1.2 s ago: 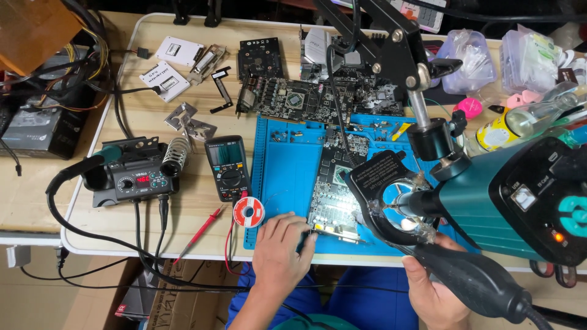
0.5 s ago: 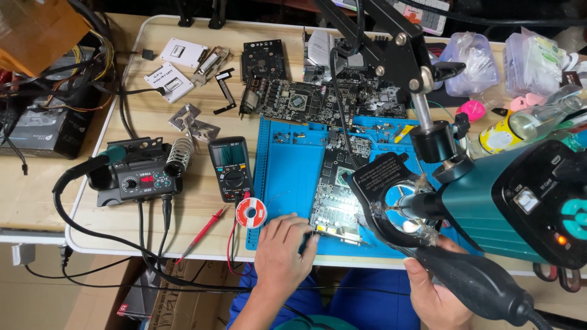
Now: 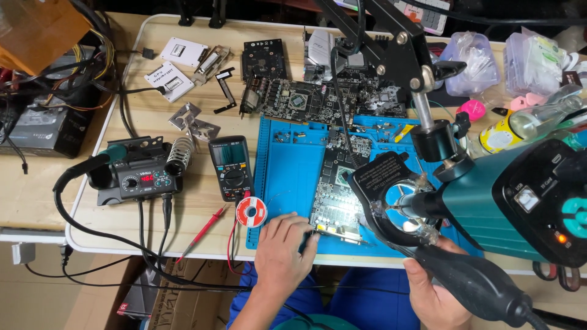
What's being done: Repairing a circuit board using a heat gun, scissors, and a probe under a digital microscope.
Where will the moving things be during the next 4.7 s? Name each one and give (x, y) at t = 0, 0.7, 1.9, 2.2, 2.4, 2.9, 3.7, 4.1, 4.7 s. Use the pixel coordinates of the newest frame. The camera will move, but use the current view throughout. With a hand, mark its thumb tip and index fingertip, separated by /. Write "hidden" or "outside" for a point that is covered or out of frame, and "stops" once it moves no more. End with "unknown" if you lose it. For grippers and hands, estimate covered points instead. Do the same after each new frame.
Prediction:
black heat gun: (472, 281) (416, 318) (322, 261) (327, 261) (329, 265) (321, 259) (334, 265) (318, 258) (322, 249)
left hand: (316, 235)/(310, 229) (382, 286)/(379, 258) (379, 253)/(361, 232) (377, 251)/(358, 226) (384, 253)/(361, 231) (371, 248)/(354, 221) (394, 251)/(357, 249) (375, 246)/(357, 224) (364, 247)/(352, 217)
right hand: (408, 262)/(434, 243) (377, 289)/(399, 267) (376, 306)/(376, 299) (376, 305)/(375, 299) (376, 305)/(376, 298) (376, 304)/(376, 298) (408, 312)/(399, 320) (488, 242)/(526, 219) (492, 242)/(505, 220)

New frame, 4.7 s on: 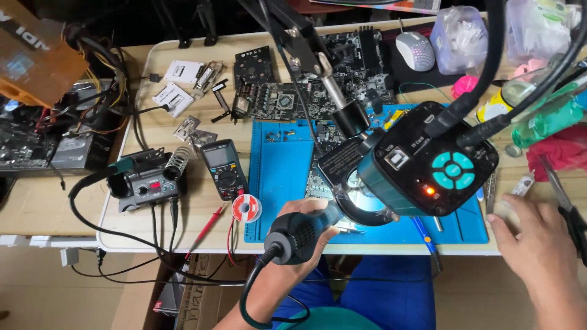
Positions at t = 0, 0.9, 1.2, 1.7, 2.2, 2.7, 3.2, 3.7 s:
black heat gun: (296, 235) (302, 236) (300, 239) (290, 245) (299, 243) (287, 247) (281, 247) (290, 242)
white flux syringe: (521, 188) (476, 244) (432, 247) (402, 251) (393, 248) (393, 242) (383, 238) (383, 241)
right hand: (493, 222)/(506, 198) (499, 281)/(491, 248) (460, 283)/(451, 263) (431, 287)/(416, 264) (426, 276)/(405, 254) (420, 269)/(401, 247) (399, 255)/(385, 234) (399, 252)/(382, 233)

